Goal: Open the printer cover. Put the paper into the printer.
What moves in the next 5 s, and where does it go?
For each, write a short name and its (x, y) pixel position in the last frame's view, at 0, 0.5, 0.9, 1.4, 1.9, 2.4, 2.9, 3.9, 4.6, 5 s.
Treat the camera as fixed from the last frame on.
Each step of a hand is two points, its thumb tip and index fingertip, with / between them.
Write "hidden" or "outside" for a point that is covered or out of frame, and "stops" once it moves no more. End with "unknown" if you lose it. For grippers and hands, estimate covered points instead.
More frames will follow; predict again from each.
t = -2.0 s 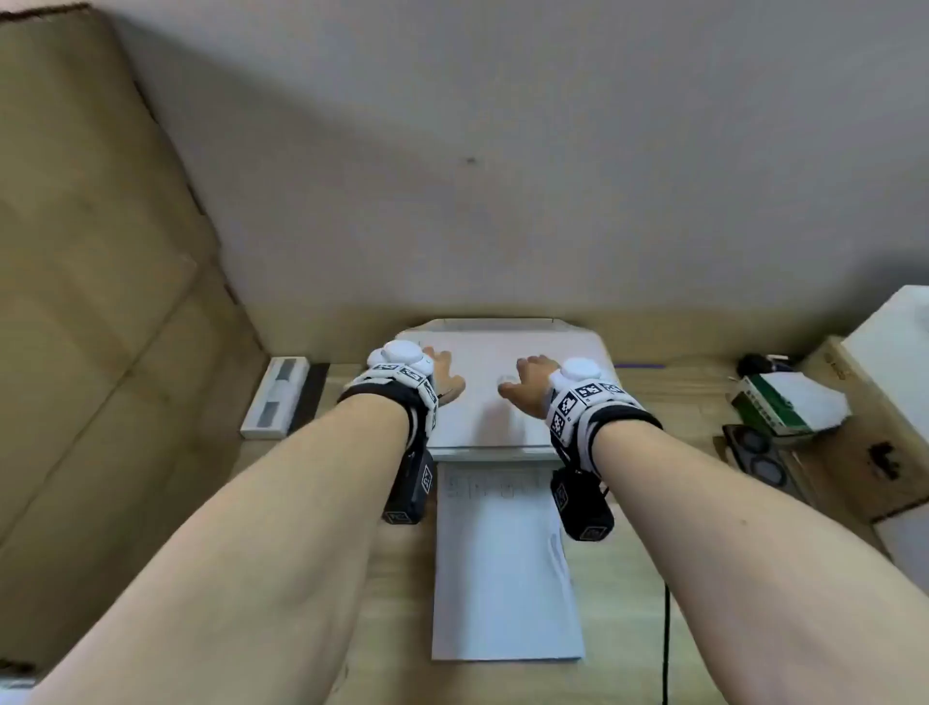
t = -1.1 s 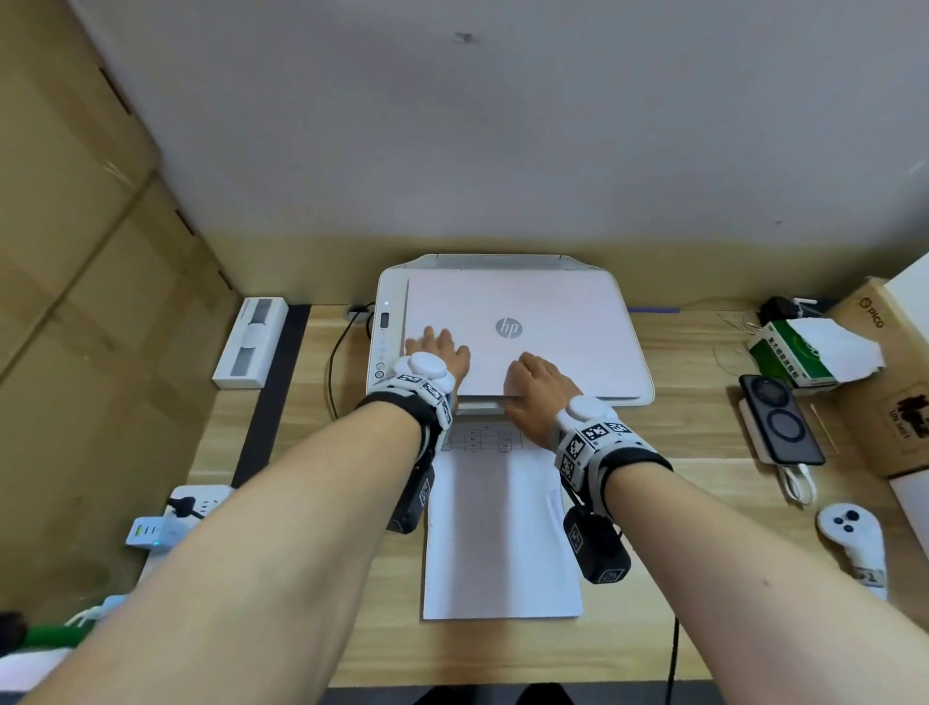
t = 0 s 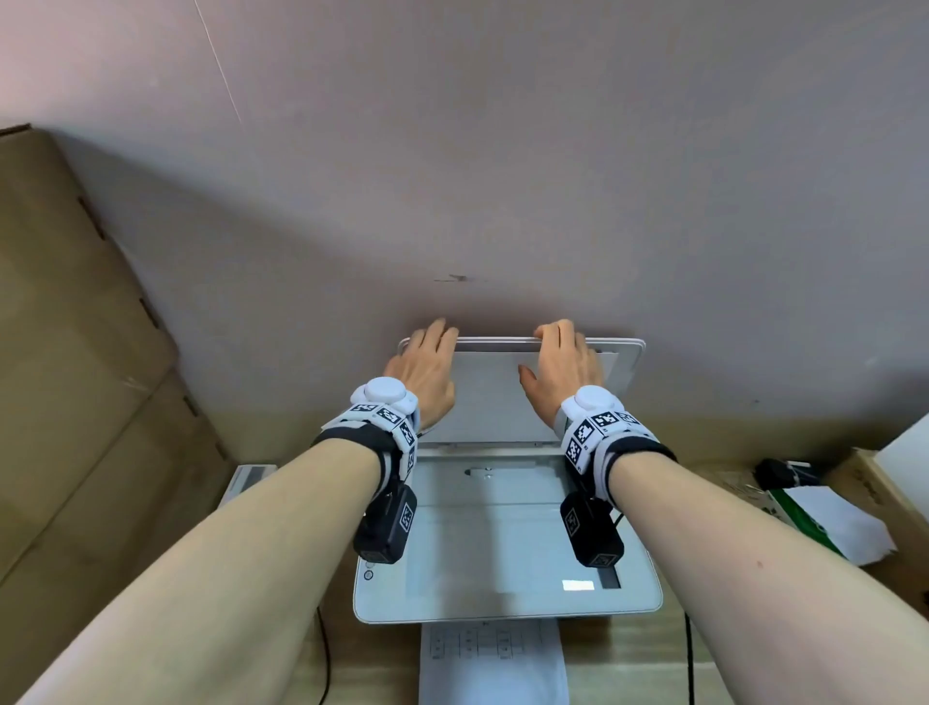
paper sheet with a small table: (493, 672) (493, 672) (493, 672) outside outside outside outside (517, 630) (496, 541) (497, 525)
left hand: (437, 377)/(450, 335) (443, 424)/(453, 390) (474, 653)/(446, 665) outside outside outside outside (470, 665)/(468, 601) (457, 547)/(435, 507) (460, 526)/(436, 491)
right hand: (523, 370)/(540, 342) (541, 429)/(551, 399) (556, 594)/(573, 635) outside outside outside outside (584, 603)/(557, 596) (549, 529)/(557, 495) (546, 515)/(555, 480)

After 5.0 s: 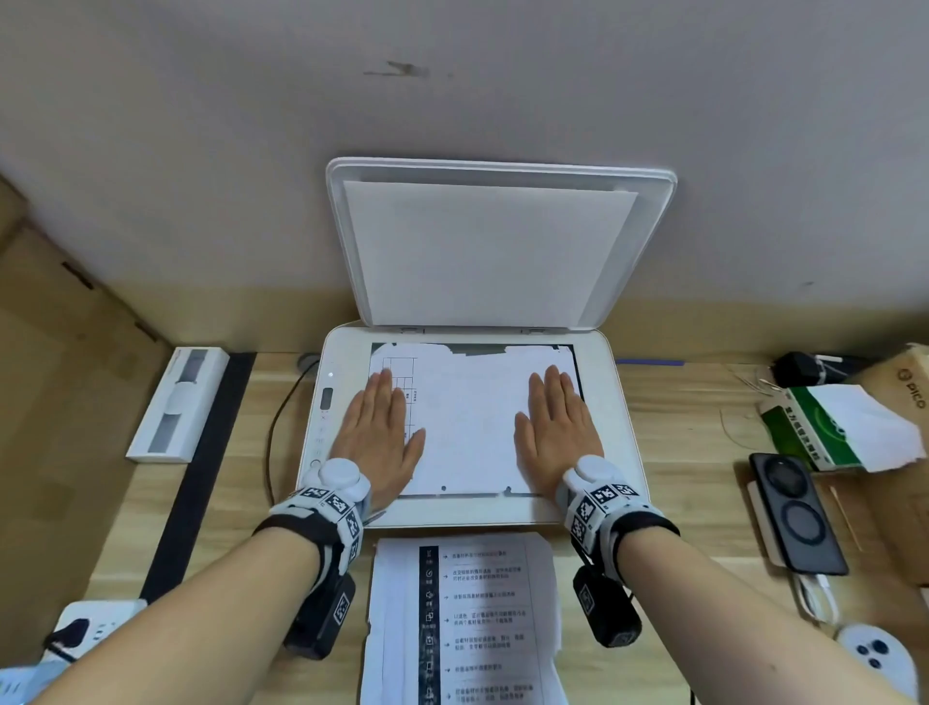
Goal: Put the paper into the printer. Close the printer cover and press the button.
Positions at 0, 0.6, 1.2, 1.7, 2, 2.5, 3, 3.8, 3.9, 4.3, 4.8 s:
white printer scanner lid: (489, 247) (489, 247) (489, 247) (486, 286) (481, 370) (485, 420) stops
left hand: (419, 428)/(396, 385) (420, 429)/(395, 388) (394, 282)/(394, 224) (398, 262)/(384, 262) (401, 421)/(398, 407) (385, 498)/(392, 438) (309, 432)/(314, 427) (315, 423)/(327, 421) (315, 423)/(328, 422) (374, 403)/(368, 366) (400, 519)/(429, 442)
right hand: (525, 415)/(540, 374) (525, 415)/(539, 375) (521, 339)/(537, 300) (511, 289)/(530, 237) (473, 417)/(503, 408) (447, 484)/(465, 451) (389, 438)/(407, 388) (393, 441)/(408, 390) (393, 441)/(409, 393) (443, 472)/(445, 424) (492, 496)/(502, 444)

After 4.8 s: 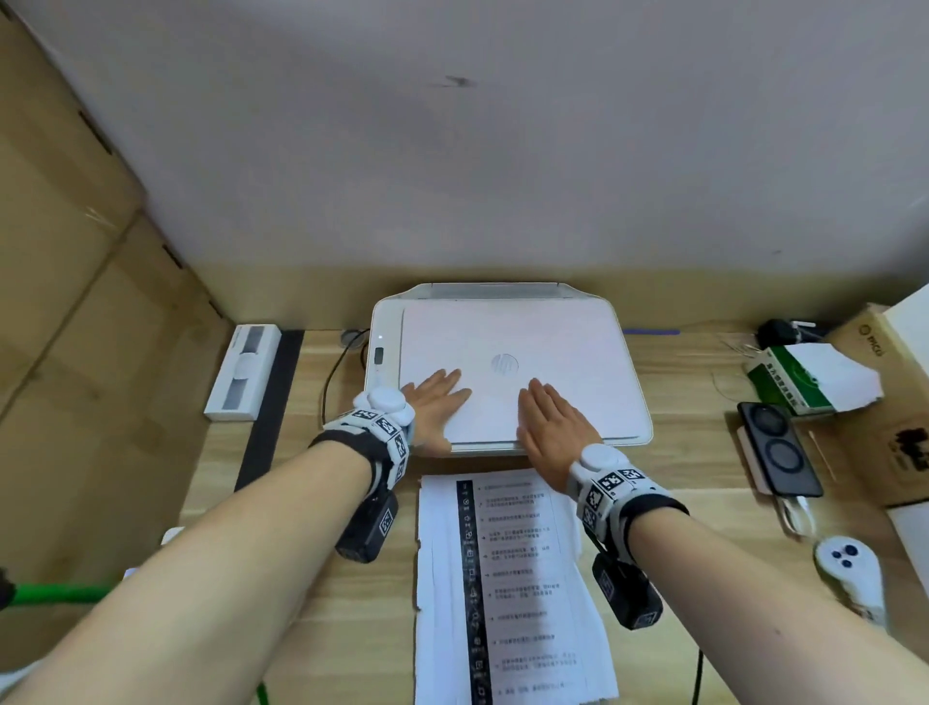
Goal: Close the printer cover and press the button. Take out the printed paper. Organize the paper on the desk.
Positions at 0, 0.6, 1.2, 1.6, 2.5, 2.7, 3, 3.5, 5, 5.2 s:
white printer scanner lid: (511, 368) (513, 342) (514, 238) (515, 230) stops
paper sheet with a small table: (500, 389) (500, 389) (500, 389) (500, 389) (503, 406) (500, 409) (543, 424) (639, 502) (682, 576) (682, 576)
left hand: (445, 447)/(465, 388) (460, 382)/(483, 347) (425, 236)/(454, 158) (424, 260)/(446, 184) (447, 457)/(470, 414) (462, 453)/(479, 429) (487, 464)/(530, 459) (592, 533)/(631, 543) (447, 601)/(454, 554) (445, 603)/(450, 555)
right hand: (521, 425)/(526, 387) (538, 380)/(558, 369) (547, 208)/(556, 182) (552, 241)/(565, 175) (528, 420)/(530, 438) (554, 430)/(552, 435) (620, 455)/(631, 447) (729, 542)/(725, 534) (561, 581)/(579, 592) (576, 580)/(594, 601)

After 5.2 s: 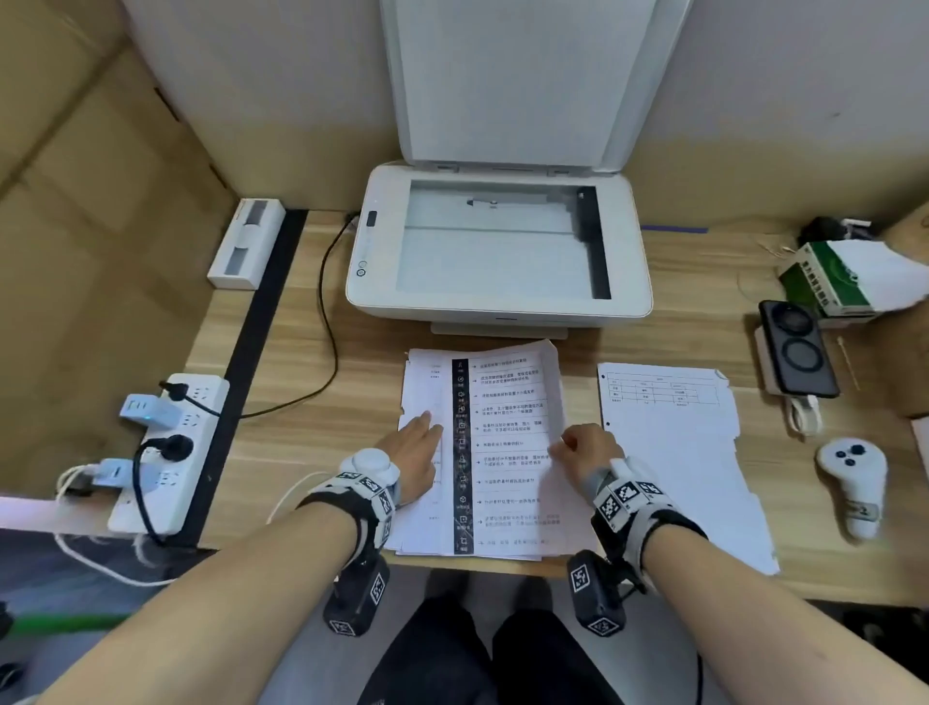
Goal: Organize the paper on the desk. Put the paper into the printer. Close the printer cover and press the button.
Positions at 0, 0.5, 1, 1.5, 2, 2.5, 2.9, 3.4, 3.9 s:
paper sheet with a black stripe: (505, 451) (511, 404) (484, 306) (497, 251) (501, 229) (498, 228) (497, 222) stops
left hand: (426, 457)/(437, 419) (445, 370)/(475, 350) (436, 315)/(441, 281) (463, 255)/(442, 222) (468, 238)/(443, 205) (467, 240)/(443, 207) (468, 240)/(445, 208) (449, 118)/(457, 80) (440, 17)/outside
right hand: (558, 448)/(572, 465) (559, 373)/(558, 384) (520, 290)/(522, 251) (529, 260)/(548, 230) (530, 237)/(547, 206) (529, 240)/(546, 210) (530, 235)/(545, 209) (540, 154)/(553, 135) (559, 32)/outside

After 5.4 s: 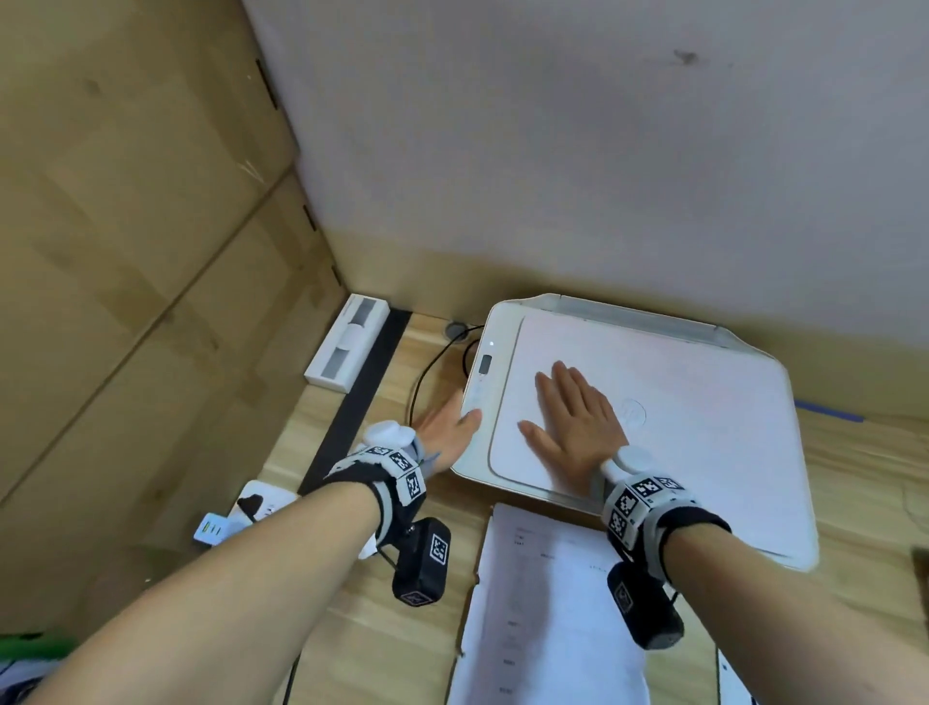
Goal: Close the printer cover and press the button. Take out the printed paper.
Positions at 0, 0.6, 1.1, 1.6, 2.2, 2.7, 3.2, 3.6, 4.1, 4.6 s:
white printer scanner lid: (639, 422) (639, 422) (639, 422) (639, 422) (639, 415) (684, 338) (693, 264) (693, 250) stops
paper sheet with a black stripe: (630, 422) (630, 422) (630, 422) (630, 422) (630, 422) (630, 422) (630, 422) (629, 406) (622, 487) (723, 590)
left hand: (480, 409)/(472, 394) (479, 384)/(480, 384) (477, 381)/(472, 378) (524, 446)/(532, 384) (519, 476)/(584, 428) (581, 333)/(610, 331) (574, 257)/(659, 174) (556, 381)/(601, 322) (561, 521)/(600, 470) (654, 596)/(722, 603)
right hand: (525, 421)/(542, 370) (525, 420)/(542, 370) (527, 419)/(543, 372) (571, 454)/(575, 404) (637, 515)/(654, 467) (748, 342)/(779, 335) (779, 272)/(806, 191) (657, 439)/(654, 417) (648, 514)/(650, 511) (838, 647)/(847, 647)

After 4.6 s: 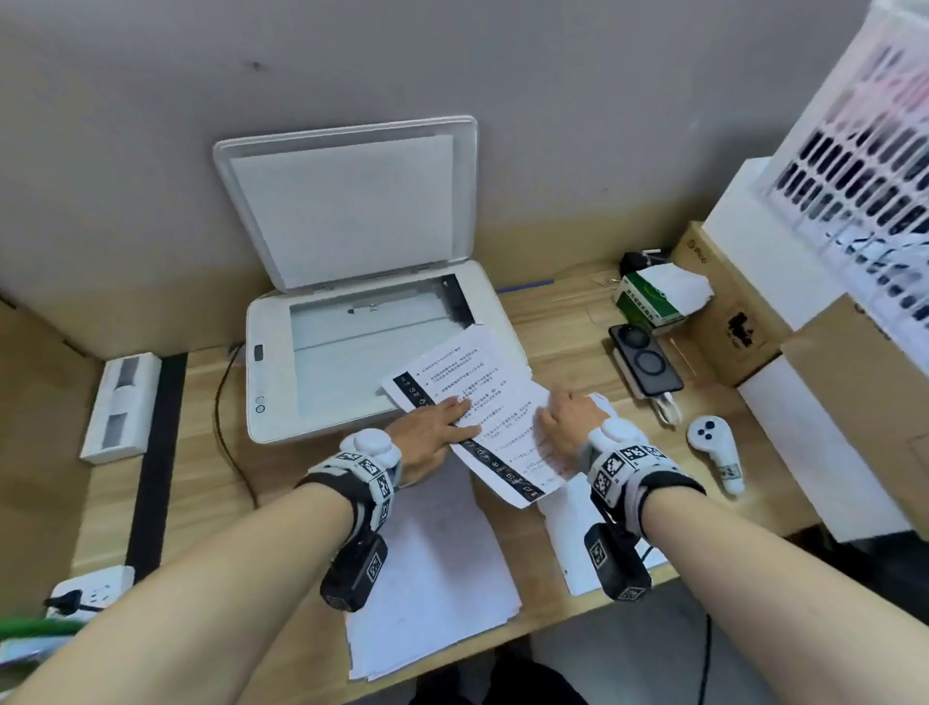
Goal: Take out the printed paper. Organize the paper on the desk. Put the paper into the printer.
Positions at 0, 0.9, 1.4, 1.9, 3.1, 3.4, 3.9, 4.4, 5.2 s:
paper sheet with a black stripe: (486, 414) (590, 491) (585, 484) stops
paper sheet with a faint form: (428, 560) (428, 560) (427, 536) (442, 539) (406, 401) (393, 376) (392, 352) stops
left hand: (437, 439)/(480, 418) (534, 483)/(558, 467) (375, 500)/(385, 494) (346, 527)/(346, 528) (349, 409)/(337, 373) (354, 371)/(331, 342) (353, 339)/(328, 320) (351, 342)/(329, 325) (344, 317)/(329, 304)
right hand: (544, 403)/(557, 403) (641, 480)/(638, 470) (469, 494)/(490, 501) (478, 499)/(486, 511) (432, 374)/(441, 349) (419, 349)/(426, 316) (412, 324)/(420, 292) (412, 327)/(419, 294) (411, 296)/(420, 270)

